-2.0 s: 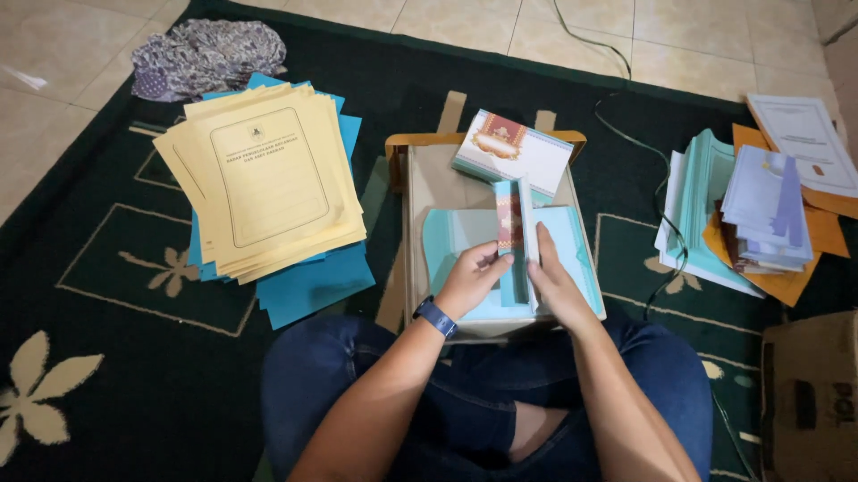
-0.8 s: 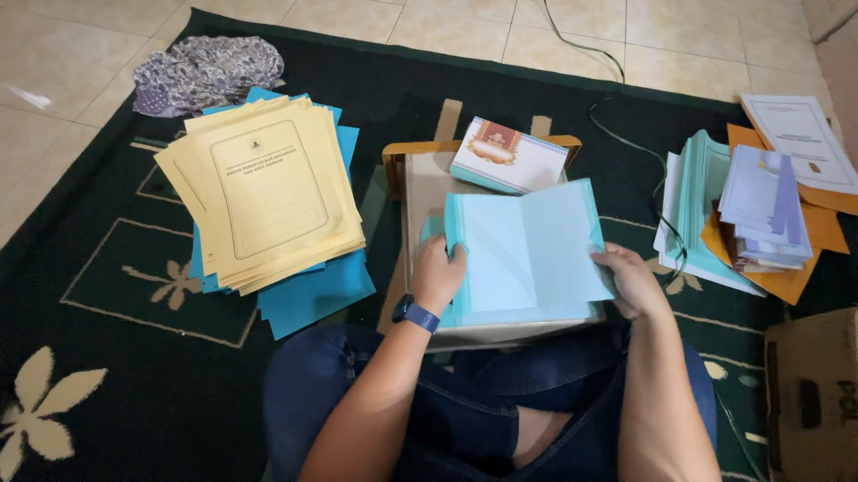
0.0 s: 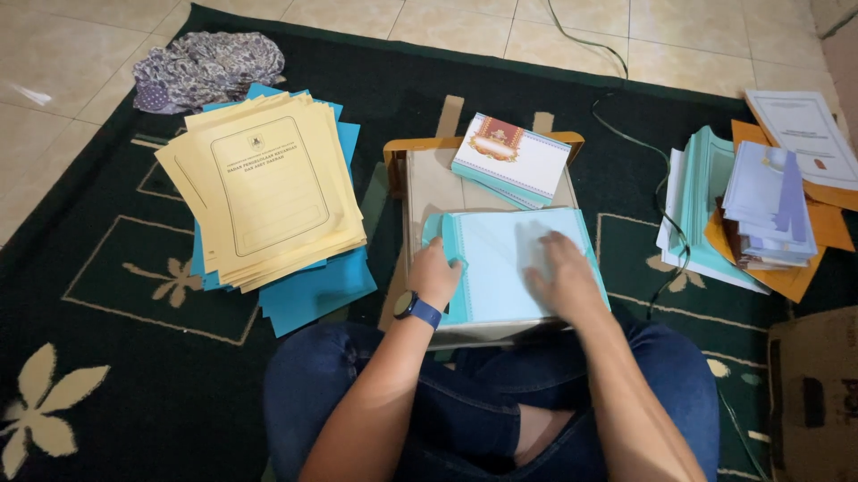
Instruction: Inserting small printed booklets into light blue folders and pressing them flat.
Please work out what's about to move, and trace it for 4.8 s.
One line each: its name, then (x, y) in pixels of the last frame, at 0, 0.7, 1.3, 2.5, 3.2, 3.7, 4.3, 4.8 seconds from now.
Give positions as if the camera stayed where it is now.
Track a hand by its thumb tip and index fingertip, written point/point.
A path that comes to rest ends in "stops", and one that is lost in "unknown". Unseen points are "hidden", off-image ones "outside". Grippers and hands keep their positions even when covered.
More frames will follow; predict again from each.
left hand: (454, 260)/(435, 244) (442, 256)/(424, 235) (439, 258)/(420, 229) (485, 266)/(474, 238) (483, 267)/(470, 238) (483, 266)/(468, 234) (482, 264)/(467, 233) (485, 270)/(468, 236)
right hand: (533, 272)/(541, 239) (498, 273)/(504, 243) (492, 268)/(504, 237) (491, 264)/(505, 232) (499, 250)/(506, 219) (515, 273)/(530, 242) (522, 257)/(547, 233) (503, 275)/(509, 244)

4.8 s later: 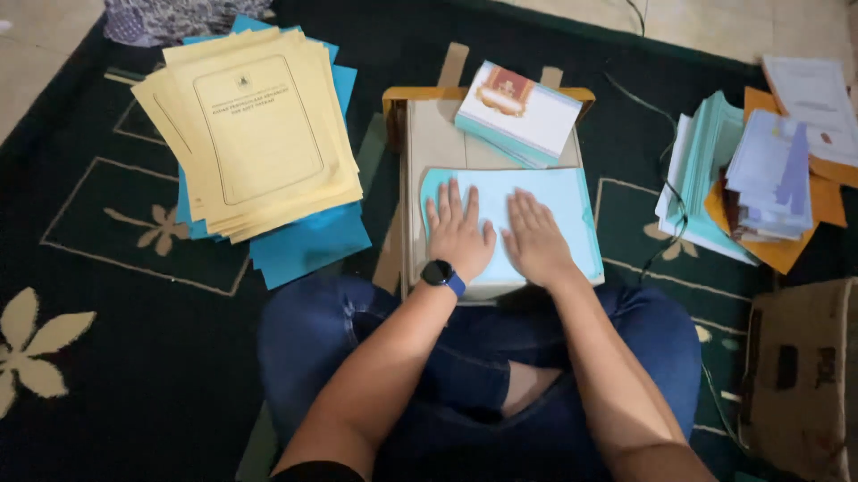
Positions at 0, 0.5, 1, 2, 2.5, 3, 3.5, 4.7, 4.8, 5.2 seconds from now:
right hand: (506, 230)/(514, 198) (487, 205)/(500, 174) (489, 201)/(514, 172) (514, 210)/(542, 183) (527, 214)/(558, 191) (528, 213)/(558, 191) (528, 212)/(559, 191) (505, 210)/(521, 182) stops

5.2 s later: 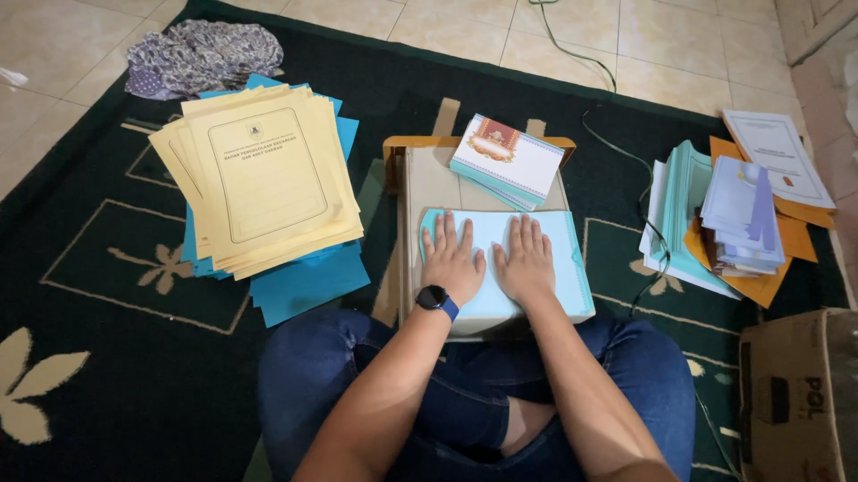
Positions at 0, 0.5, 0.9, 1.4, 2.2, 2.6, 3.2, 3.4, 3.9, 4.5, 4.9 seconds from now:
light blue folded invitation card: (508, 155) (508, 155) (508, 155) (508, 155) (508, 155) (507, 154) (512, 153) (513, 154) (522, 230) (513, 239) (508, 243)
left hand: (480, 251)/(467, 222) (470, 244)/(452, 218) (472, 242)/(451, 215) (443, 235)/(421, 214) (479, 256)/(451, 228) (478, 253)/(451, 227) (478, 253)/(452, 228) (478, 251)/(452, 226) (488, 245)/(491, 236) (497, 257)/(499, 236) (459, 254)/(452, 221)
right hand: (497, 244)/(517, 221) (527, 239)/(552, 217) (487, 236)/(496, 208) (533, 253)/(564, 234) (516, 185)/(522, 156) (501, 189)/(510, 163) (513, 178)/(515, 173) (538, 167)/(536, 158) (547, 246)/(545, 251) (533, 244)/(526, 244) (550, 265)/(541, 246)

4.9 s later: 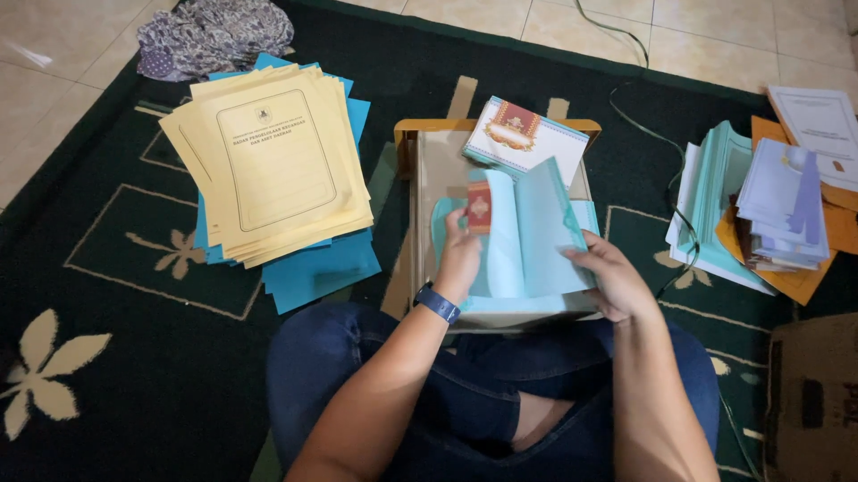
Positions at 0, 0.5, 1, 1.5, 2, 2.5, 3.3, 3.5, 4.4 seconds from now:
light blue folded invitation card: (528, 233) (529, 246) (529, 254) (547, 230) (534, 242) (528, 246) (529, 248) (520, 251) (520, 251)
left hand: (476, 244)/(469, 209) (487, 230)/(472, 215) (464, 216)/(463, 211) (471, 217)/(460, 233) (454, 232)/(445, 240) (449, 236)/(422, 212) (452, 238)/(430, 208) (491, 247)/(485, 221) (485, 246)/(466, 212)
right hand: (574, 256)/(565, 236) (581, 255)/(578, 248) (575, 275)/(572, 276) (617, 242)/(618, 254) (603, 248)/(608, 255) (595, 253)/(602, 254) (515, 243)/(522, 214) (510, 244)/(519, 215) (509, 250)/(517, 221)

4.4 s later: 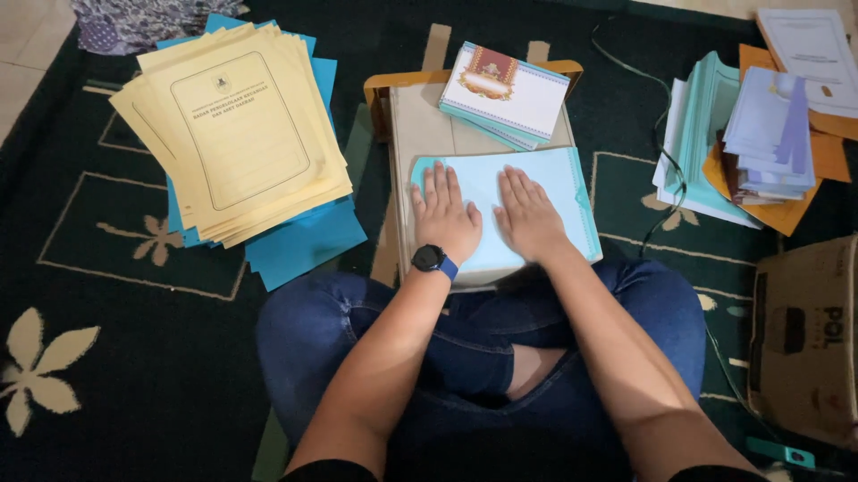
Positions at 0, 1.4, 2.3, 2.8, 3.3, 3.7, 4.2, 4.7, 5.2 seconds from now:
light blue folded invitation card: (507, 209) (507, 209) (522, 192) (563, 175) (552, 174) (545, 182) (524, 187) (510, 201) (518, 200)
stack of unfolded light blue cards: (504, 213) (504, 213) (518, 195) (556, 179) (545, 179) (536, 186) (512, 191) (500, 205) (506, 207)
left hand: (471, 205)/(449, 171) (455, 196)/(421, 172) (449, 172)/(445, 148) (438, 183)/(457, 136) (454, 180)/(458, 145) (455, 182)/(441, 153) (435, 173)/(431, 155) (418, 178)/(401, 170) (455, 181)/(440, 170)
right hand: (497, 208)/(504, 176) (523, 205)/(552, 172) (586, 180)/(608, 168) (616, 181)/(700, 142) (609, 181)/(677, 142) (601, 193)/(615, 162) (588, 190)/(586, 183) (567, 198)/(567, 198) (571, 200)/(575, 194)

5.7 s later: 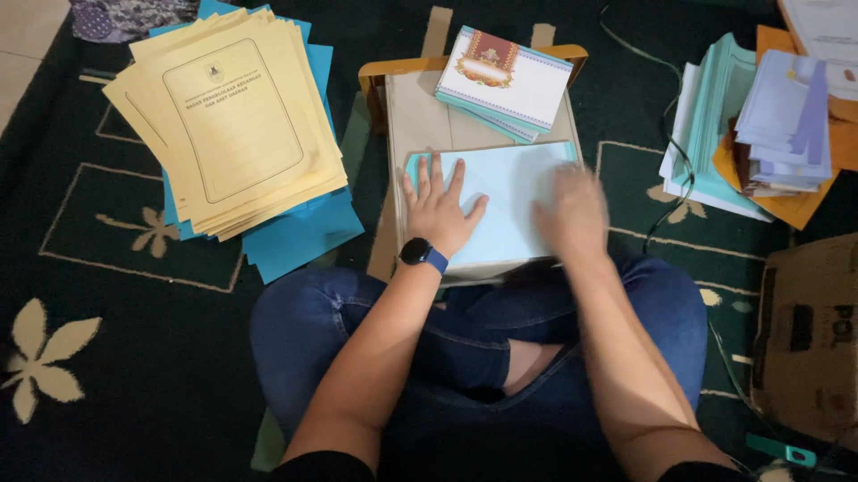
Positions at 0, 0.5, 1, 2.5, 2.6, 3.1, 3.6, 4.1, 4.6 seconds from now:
light blue folded invitation card: (505, 76) (505, 76) (505, 72) (524, 161) (521, 164) (511, 172) (522, 151) (514, 181) (512, 191)
left hand: (486, 198)/(459, 163) (474, 193)/(458, 162) (474, 194)/(457, 161) (482, 181)/(486, 171) (484, 183)/(485, 171) (463, 185)/(458, 156) (439, 156)/(430, 160) (434, 191)/(419, 206) (433, 204)/(418, 209)
right hand: (539, 204)/(554, 169) (493, 205)/(499, 172) (511, 106)/(517, 82) (552, 183)/(556, 169) (547, 186)/(555, 166) (547, 191)/(543, 178) (593, 173)/(591, 159) (592, 195)/(596, 197) (587, 199)/(592, 197)

